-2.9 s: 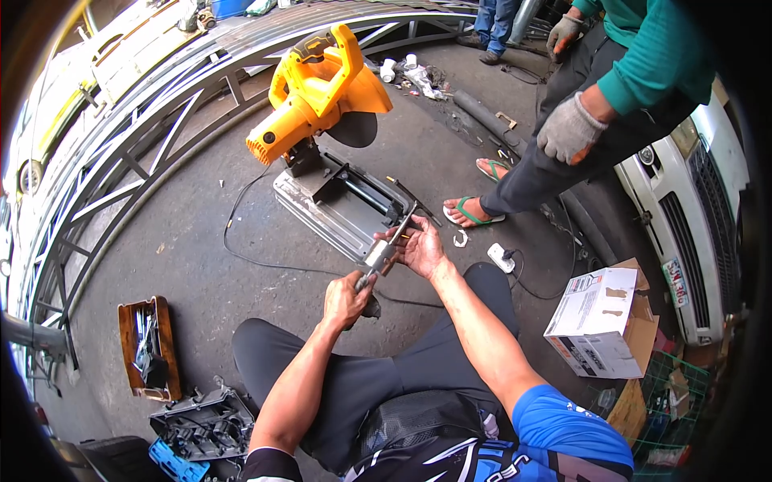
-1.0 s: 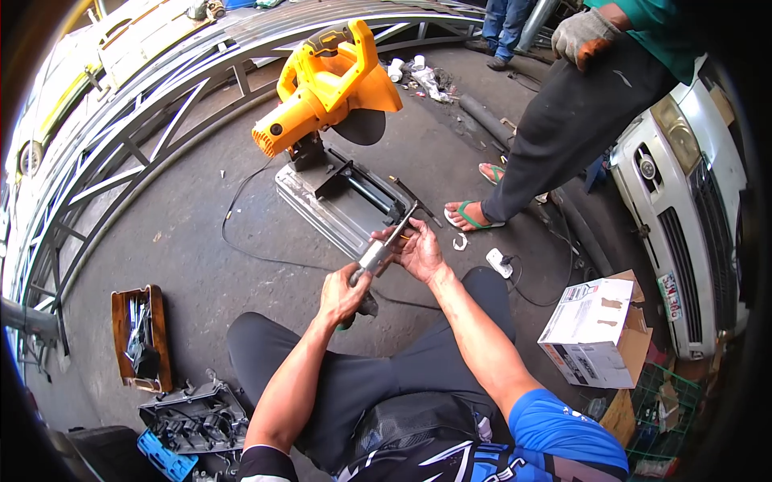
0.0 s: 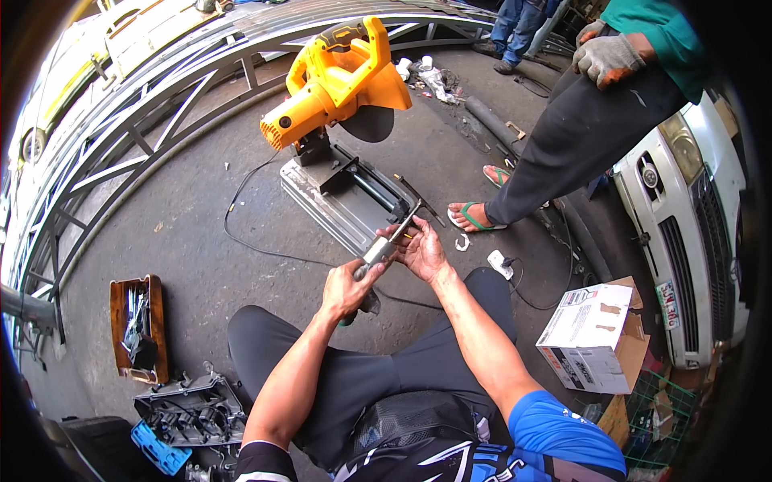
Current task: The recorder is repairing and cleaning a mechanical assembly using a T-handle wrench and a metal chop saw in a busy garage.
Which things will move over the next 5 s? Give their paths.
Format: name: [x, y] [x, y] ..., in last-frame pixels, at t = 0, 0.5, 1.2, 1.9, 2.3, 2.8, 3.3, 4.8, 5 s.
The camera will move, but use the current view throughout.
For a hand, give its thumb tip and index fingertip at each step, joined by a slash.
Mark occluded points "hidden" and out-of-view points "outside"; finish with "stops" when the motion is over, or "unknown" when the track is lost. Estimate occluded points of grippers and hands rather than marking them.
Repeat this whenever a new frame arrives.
T-handle wrench with metal cylinder on its shaft: [387, 243] [387, 243] [390, 251] [382, 252] [365, 254] [350, 248] [382, 255] [385, 244] [386, 245]
dirty grey-green rag: [368, 305] [367, 306] [370, 314] [363, 312] [353, 306] [339, 310] [360, 317] stops
left hand: [382, 267]/[367, 268] [379, 263]/[366, 272] [392, 278]/[374, 270] [381, 279]/[363, 269] [372, 274]/[348, 265] [344, 259]/[345, 276] [376, 272]/[371, 281] [376, 280]/[366, 288] [377, 283]/[364, 291]
right hand: [418, 216]/[391, 227] [415, 216]/[388, 227] [411, 218]/[392, 231] [399, 229]/[385, 235] [377, 244]/[367, 245] [372, 266]/[376, 259] [380, 249]/[370, 250] [389, 238]/[381, 233] [396, 231]/[379, 234]

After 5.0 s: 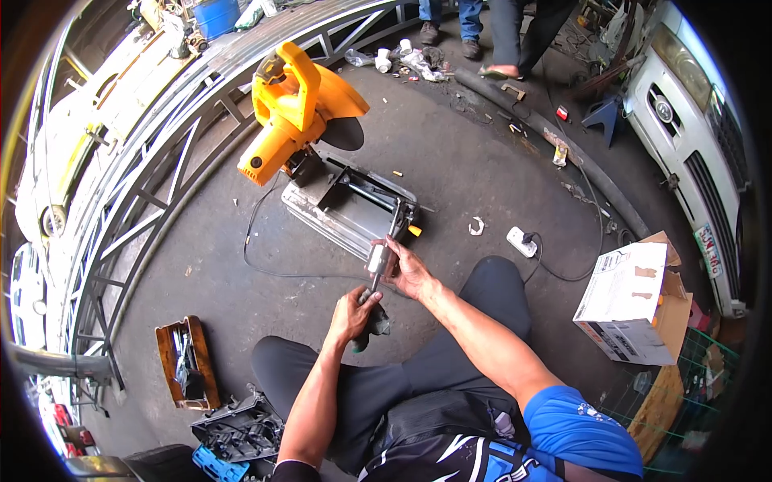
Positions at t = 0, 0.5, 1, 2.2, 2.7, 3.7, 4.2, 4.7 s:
T-handle wrench with metal cylinder on its shaft: [382, 253] [374, 242] [397, 228] [438, 207] [435, 219] [420, 247] [429, 241] [417, 251]
dirty grey-green rag: [374, 323] [371, 311] [401, 294] [415, 329] [419, 324] [378, 339] [387, 343] [400, 340]
left hand: [379, 293]/[371, 301] [361, 275]/[359, 287] [387, 257]/[385, 270] [400, 262]/[409, 277] [415, 285]/[408, 287] [404, 292]/[381, 293] [416, 305]/[393, 301] [399, 315]/[398, 312]
right hand: [388, 238]/[374, 244] [371, 238]/[370, 229] [400, 217]/[403, 215] [445, 188]/[433, 188] [448, 198]/[437, 197] [424, 228]/[403, 233] [434, 223]/[415, 224] [425, 222]/[407, 228]

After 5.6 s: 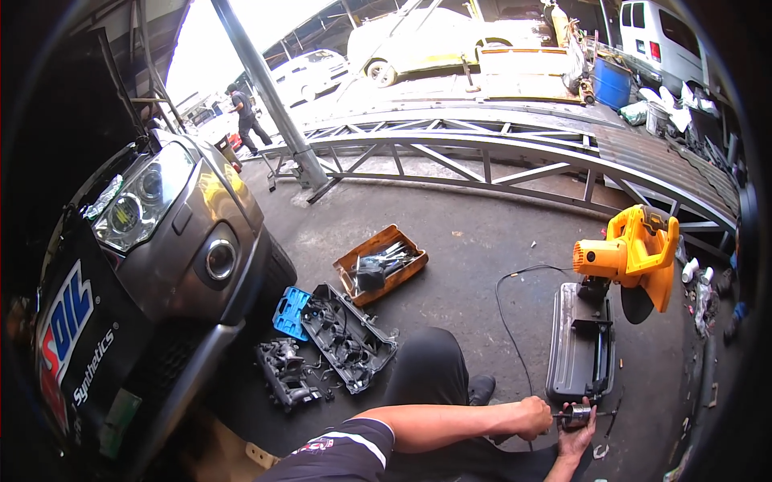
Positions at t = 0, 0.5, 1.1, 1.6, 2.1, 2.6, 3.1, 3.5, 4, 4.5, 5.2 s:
T-handle wrench with metal cylinder on its shaft: [577, 416] [573, 413] [572, 418] [573, 416] [574, 417] [589, 417] [587, 414] [586, 415] [573, 414] [577, 414] [546, 438]
dirty grey-green rag: hidden hidden hidden hidden [506, 439] [520, 437] [533, 435] [543, 427] [563, 389] [552, 399] [489, 402]
left hand: [528, 431]/[529, 426] [527, 435]/[528, 428] [540, 425]/[537, 414] [541, 423]/[536, 414] [540, 427]/[532, 420] [550, 425]/[546, 420] [558, 420]/[548, 420] [558, 424]/[551, 416] [567, 401]/[559, 384] [554, 406]/[546, 390] [519, 446]/[518, 435]
right hand: [598, 406]/[588, 396] [594, 406]/[585, 397] [582, 411]/[578, 400] [586, 411]/[582, 398] [586, 413]/[582, 399] [596, 418]/[598, 400] [595, 415]/[597, 397] [596, 414]/[597, 399] [583, 403]/[579, 406] [582, 401]/[584, 407] [544, 428]/[547, 434]

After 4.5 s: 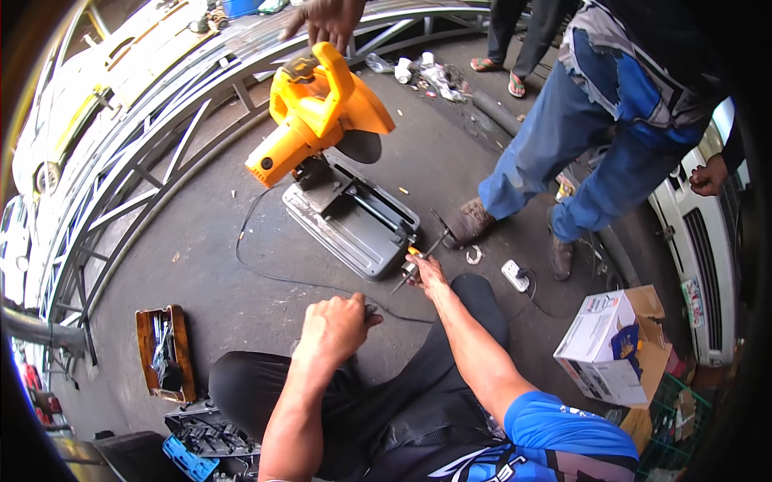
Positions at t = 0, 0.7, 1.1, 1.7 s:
T-handle wrench with metal cylinder on its shaft: [414, 266] [418, 298] [411, 303] [411, 303]
dirty grey-green rag: [369, 312] [333, 367] [339, 434] outside
left hand: [379, 316]/[354, 312] [401, 365]/[388, 356] [412, 428]/[411, 420] outside/[168, 451]
right hand: [405, 255]/[413, 253] [407, 294]/[416, 293] [433, 318]/[441, 310] [575, 427]/[565, 422]

